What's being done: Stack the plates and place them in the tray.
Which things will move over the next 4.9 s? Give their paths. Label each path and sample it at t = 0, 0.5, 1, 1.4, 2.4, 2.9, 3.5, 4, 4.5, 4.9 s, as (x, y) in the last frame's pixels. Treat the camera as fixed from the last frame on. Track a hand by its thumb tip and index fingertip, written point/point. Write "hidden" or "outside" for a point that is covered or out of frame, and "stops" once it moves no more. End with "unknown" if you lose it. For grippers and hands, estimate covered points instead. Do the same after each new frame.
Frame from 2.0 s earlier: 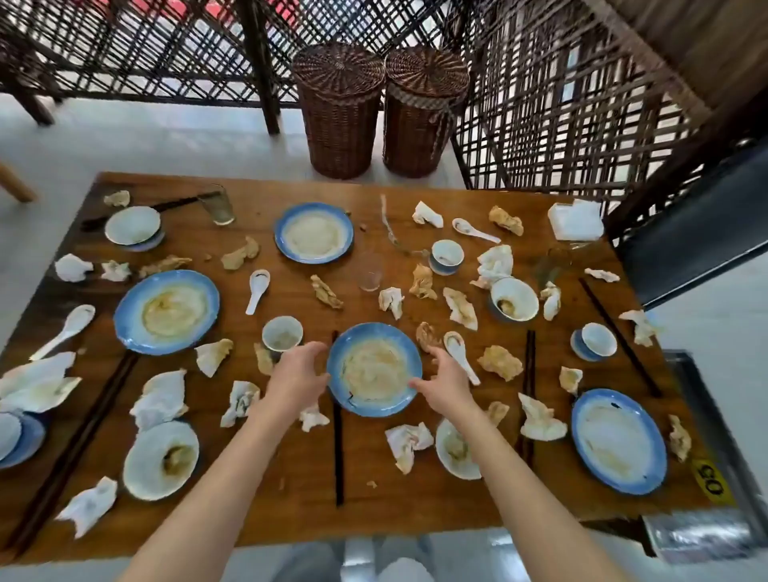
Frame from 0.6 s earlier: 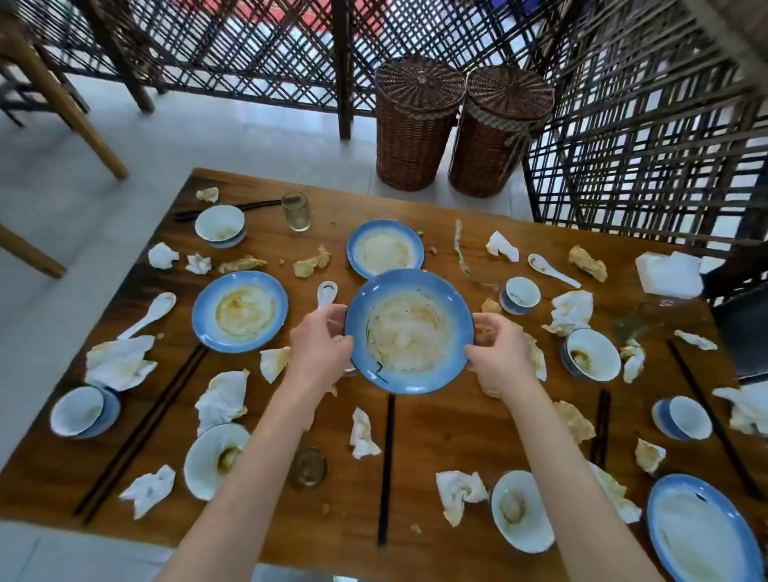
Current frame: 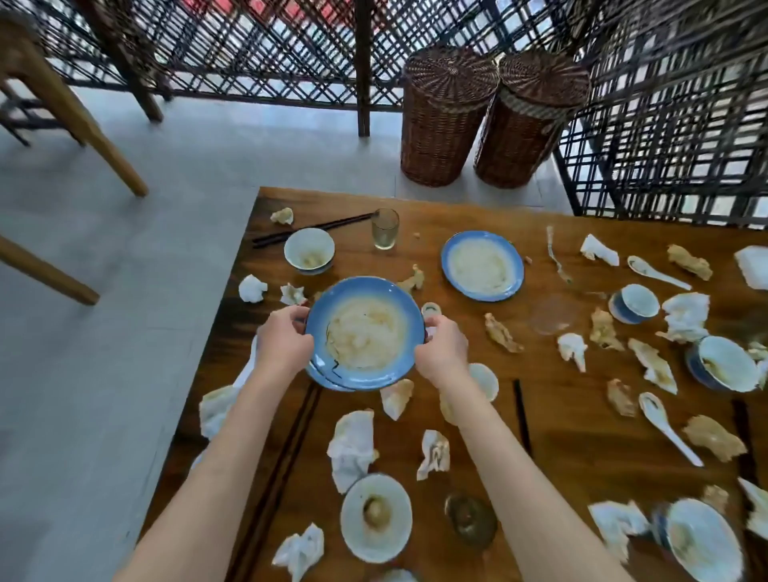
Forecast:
blue-rimmed plate: (365, 332) (357, 346) (351, 342) (350, 343) (476, 262) (482, 264) (481, 265) (538, 266) (701, 374) outside
blue-rimmed plate: (336, 379) (336, 379) (349, 343) (348, 345) hidden hidden hidden hidden hidden hidden
left hand: (312, 334)/(307, 306) (315, 346)/(310, 323) (311, 340)/(303, 316) (310, 343)/(302, 321) (435, 271)/(428, 256) (441, 268)/(435, 254) (446, 275)/(433, 259) (493, 265)/(477, 250) (645, 371)/(623, 347) outside/(759, 440)
right hand: (418, 344)/(416, 325) (403, 354)/(408, 337) (390, 359)/(398, 339) (390, 357)/(402, 332) (519, 267)/(517, 253) (518, 272)/(520, 266) (519, 272)/(520, 258) (588, 280)/(585, 262) (767, 402)/outside outside

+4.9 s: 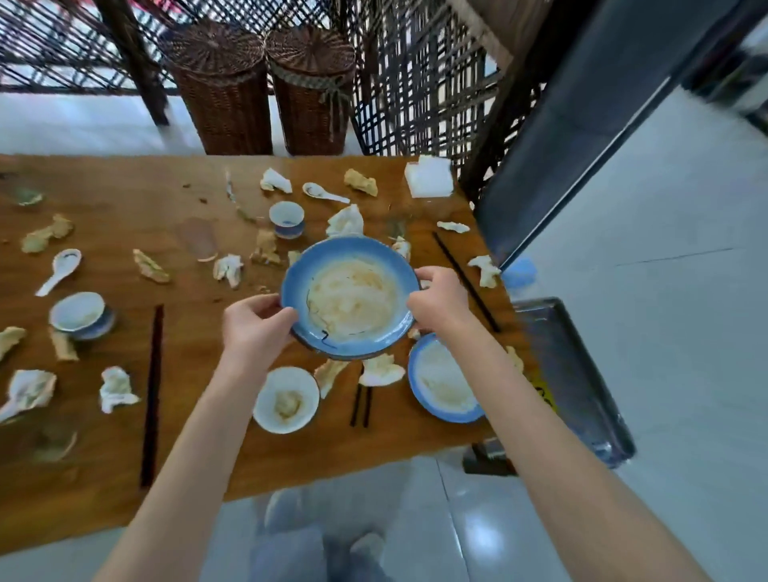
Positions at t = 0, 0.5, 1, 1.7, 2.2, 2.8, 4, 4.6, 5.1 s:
blue-rimmed plate: (350, 295) (437, 336) (458, 365) (458, 372) (457, 372) (558, 335) (517, 340) (518, 336) (527, 332)
left hand: (294, 312)/(286, 294) (390, 343)/(377, 326) (420, 374)/(404, 358) (423, 384)/(405, 369) (424, 389)/(401, 373) (527, 349)/(499, 337) (498, 351)/(490, 344) (500, 348)/(481, 335) (576, 331)/(552, 305)
right hand: (408, 298)/(401, 283) (481, 345)/(475, 330) (494, 368)/(494, 355) (489, 368)/(489, 356) (496, 365)/(492, 345) (595, 337)/(578, 319) (542, 342)/(530, 330) (539, 340)/(537, 324) (595, 315)/(587, 285)

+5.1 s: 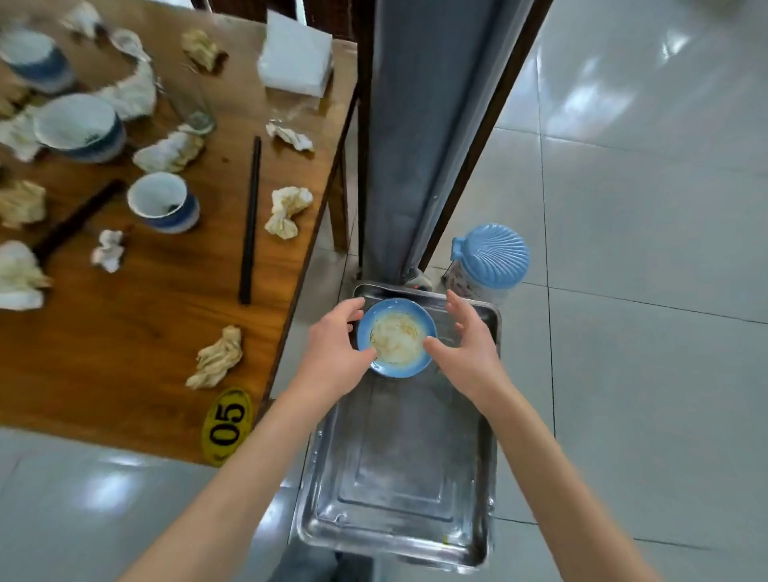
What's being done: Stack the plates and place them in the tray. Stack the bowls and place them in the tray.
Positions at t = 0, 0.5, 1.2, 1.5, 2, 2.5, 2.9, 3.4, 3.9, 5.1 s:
blue and white bowl: (79, 127) (79, 127) (79, 127) (79, 127) (78, 127) (33, 111) outside outside outside outside
left hand: (378, 350)/(363, 296) (101, 336)/(61, 229) outside outside (56, 163)/(65, 96) (8, 149)/(25, 83) outside outside outside outside
right hand: (423, 338)/(447, 287) (203, 355)/(235, 237) outside (4, 179)/(45, 95) (81, 166)/(122, 99) (30, 154)/(60, 88) outside outside outside outside

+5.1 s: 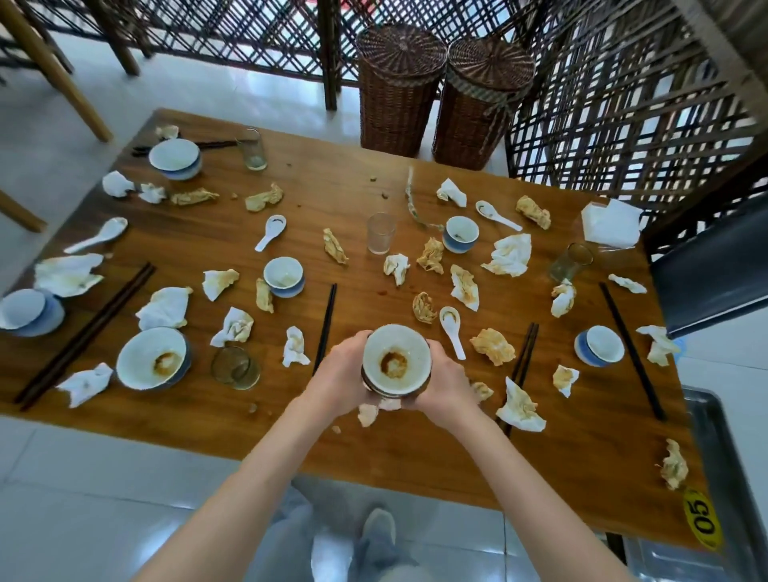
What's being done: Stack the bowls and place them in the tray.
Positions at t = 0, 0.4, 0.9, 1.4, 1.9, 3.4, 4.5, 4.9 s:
blue and white bowl: (396, 360) (296, 287) (172, 297) (137, 341) (146, 349) (168, 129) (178, 145) (180, 131)
blue and white bowl: (396, 377) (303, 308) (185, 318) (150, 362) (161, 364) (177, 154) (184, 169) (185, 160)
blue and white bowl: (154, 359) (154, 359) (154, 359) (154, 359) (156, 370) (175, 161) (182, 175) (182, 167)
left hand: (388, 402)/(380, 333) (277, 328)/(283, 264) (150, 341)/(160, 270) (114, 382)/(137, 314) (121, 388)/(145, 321) (149, 164)/(159, 126) (171, 183)/(174, 152) (163, 176)/(175, 138)
right hand: (394, 403)/(413, 343) (290, 330)/(315, 280) (162, 342)/(200, 288) (118, 382)/(170, 333) (126, 391)/(178, 334) (161, 165)/(187, 136) (174, 180)/(198, 146) (168, 177)/(200, 141)

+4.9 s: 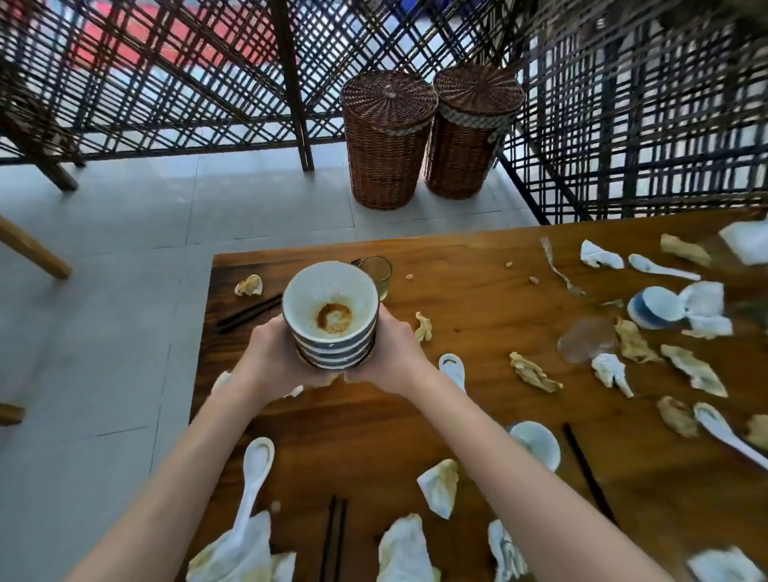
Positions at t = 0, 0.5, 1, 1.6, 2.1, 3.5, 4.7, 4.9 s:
blue and white bowl: (330, 305) (603, 390) outside outside outside outside outside outside
blue and white bowl: (331, 335) (607, 441) outside outside outside outside outside outside
blue and white bowl: (332, 347) (611, 461) outside outside outside outside outside outside
blue and white bowl: (334, 358) (594, 467) outside outside outside outside outside outside
left hand: (335, 378)/(324, 316) (608, 510)/(581, 405) outside outside outside outside outside outside
right hand: (342, 376)/(355, 307) (621, 507)/(630, 414) outside outside outside outside outside outside

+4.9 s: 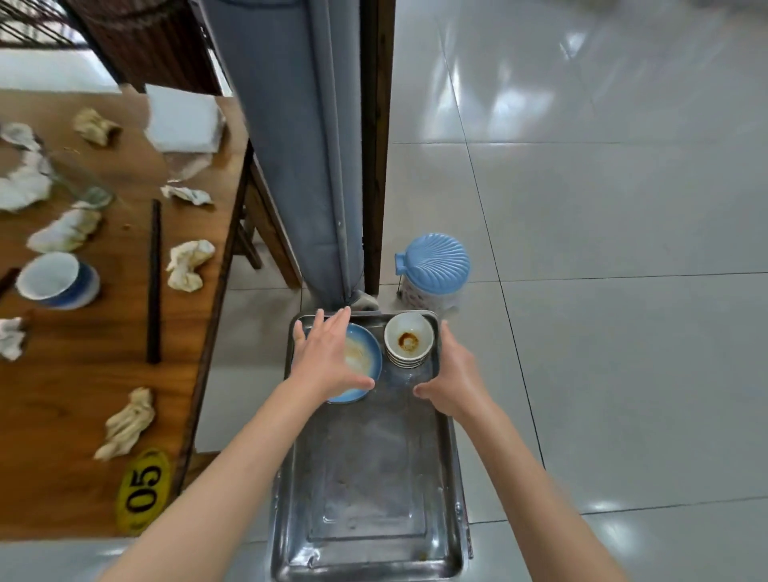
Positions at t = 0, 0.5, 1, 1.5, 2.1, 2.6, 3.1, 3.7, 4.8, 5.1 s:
small blue and white teacup: (58, 281) (58, 281) (58, 281) (58, 281) (58, 281) (74, 285) outside outside outside outside
left hand: (376, 378)/(345, 302) (247, 407)/(216, 291) outside outside outside (51, 306)/(68, 254) outside outside outside outside
right hand: (412, 390)/(441, 318) (324, 444)/(355, 322) outside/(81, 411) outside outside/(36, 240) (73, 309)/(92, 256) outside outside outside outside

